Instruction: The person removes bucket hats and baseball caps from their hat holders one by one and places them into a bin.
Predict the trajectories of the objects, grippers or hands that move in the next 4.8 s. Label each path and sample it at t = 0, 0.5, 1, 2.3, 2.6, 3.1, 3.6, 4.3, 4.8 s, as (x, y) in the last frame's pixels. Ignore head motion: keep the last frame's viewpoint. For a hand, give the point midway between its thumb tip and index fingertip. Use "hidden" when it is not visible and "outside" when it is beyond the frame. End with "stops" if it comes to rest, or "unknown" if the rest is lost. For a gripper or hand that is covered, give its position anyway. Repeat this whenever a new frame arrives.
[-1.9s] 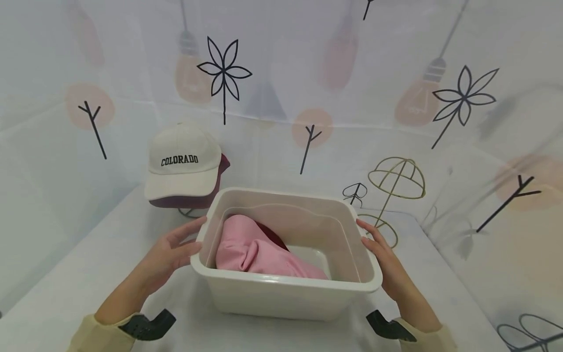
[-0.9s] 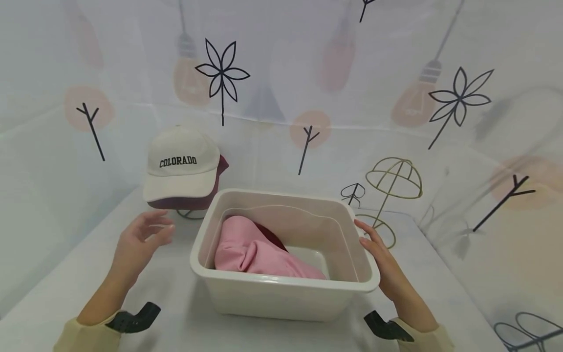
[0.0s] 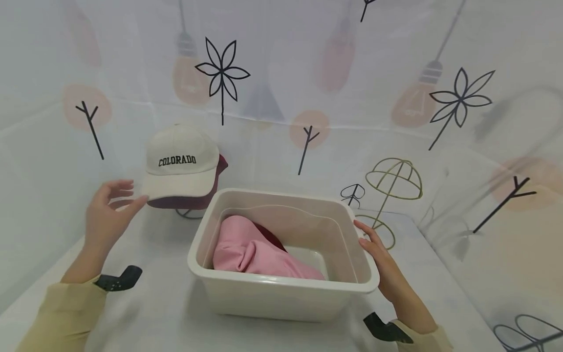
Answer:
left hand: (144, 190) (145, 171) (152, 160) (156, 145) (164, 144) (166, 144) (171, 149) (162, 149) (161, 149)

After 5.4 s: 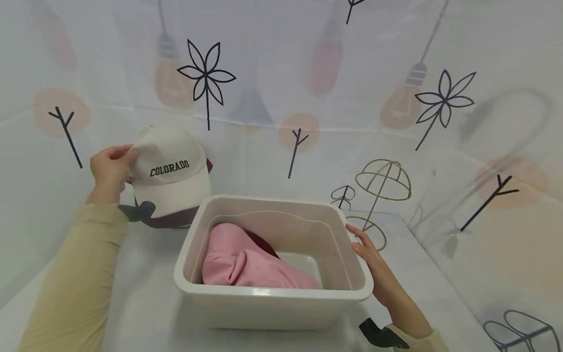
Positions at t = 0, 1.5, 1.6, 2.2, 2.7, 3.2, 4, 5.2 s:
white Colorado baseball cap: (170, 168) (174, 135) (178, 136) (206, 145) (225, 156) (243, 172) (264, 204) (279, 241)
left hand: (142, 147) (136, 103) (139, 102) (171, 104) (193, 113) (218, 127) (249, 159) (276, 199)

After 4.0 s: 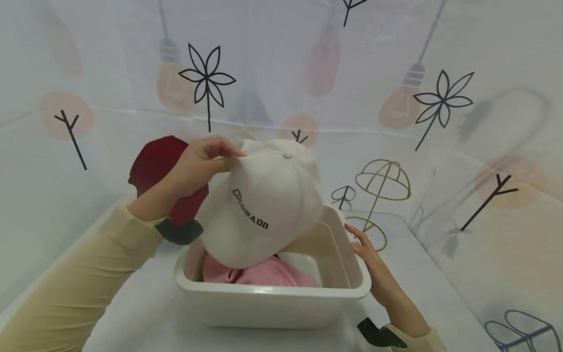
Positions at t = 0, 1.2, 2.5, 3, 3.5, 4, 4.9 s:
white Colorado baseball cap: (261, 202) (277, 240) (287, 250) (292, 258) stops
left hand: (247, 159) (274, 198) (291, 244) (295, 255) (292, 252) (281, 218) (223, 193)

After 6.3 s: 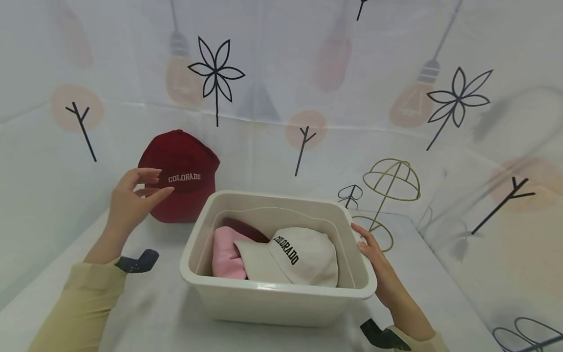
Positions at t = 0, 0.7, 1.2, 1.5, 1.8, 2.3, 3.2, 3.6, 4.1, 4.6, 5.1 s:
dark red Colorado baseball cap: (179, 175) (179, 175) (179, 175) (179, 175) (179, 175) (179, 174) (179, 177) (178, 178) (177, 169) (173, 158) (174, 148)
left hand: (171, 180) (162, 172) (164, 165) (164, 162) (164, 158) (164, 157) (163, 162) (161, 161) (152, 144) (139, 128) (136, 113)

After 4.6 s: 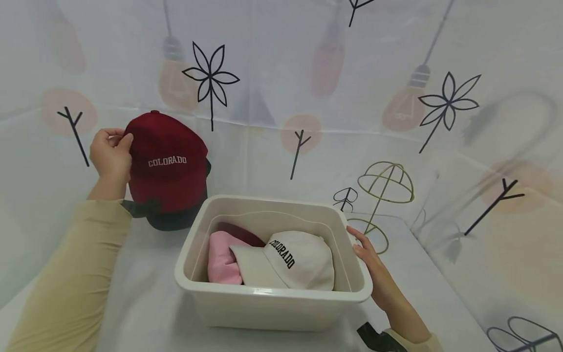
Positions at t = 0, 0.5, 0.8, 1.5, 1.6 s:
dark red Colorado baseball cap: (167, 160) (167, 146) (165, 138) (183, 142) (188, 143)
left hand: (133, 132) (130, 117) (123, 110) (141, 102) (145, 103)

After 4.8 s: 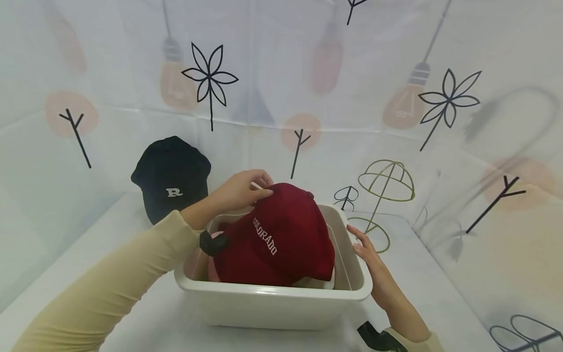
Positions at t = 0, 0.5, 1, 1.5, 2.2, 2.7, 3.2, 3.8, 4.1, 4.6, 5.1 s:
dark red Colorado baseball cap: (279, 237) (285, 239) (291, 246) (291, 254) (292, 260) (287, 257) stops
left hand: (280, 193) (292, 212) (296, 244) (292, 264) (292, 272) (279, 243) (268, 221) (223, 202) (201, 202) (173, 198) (164, 186)

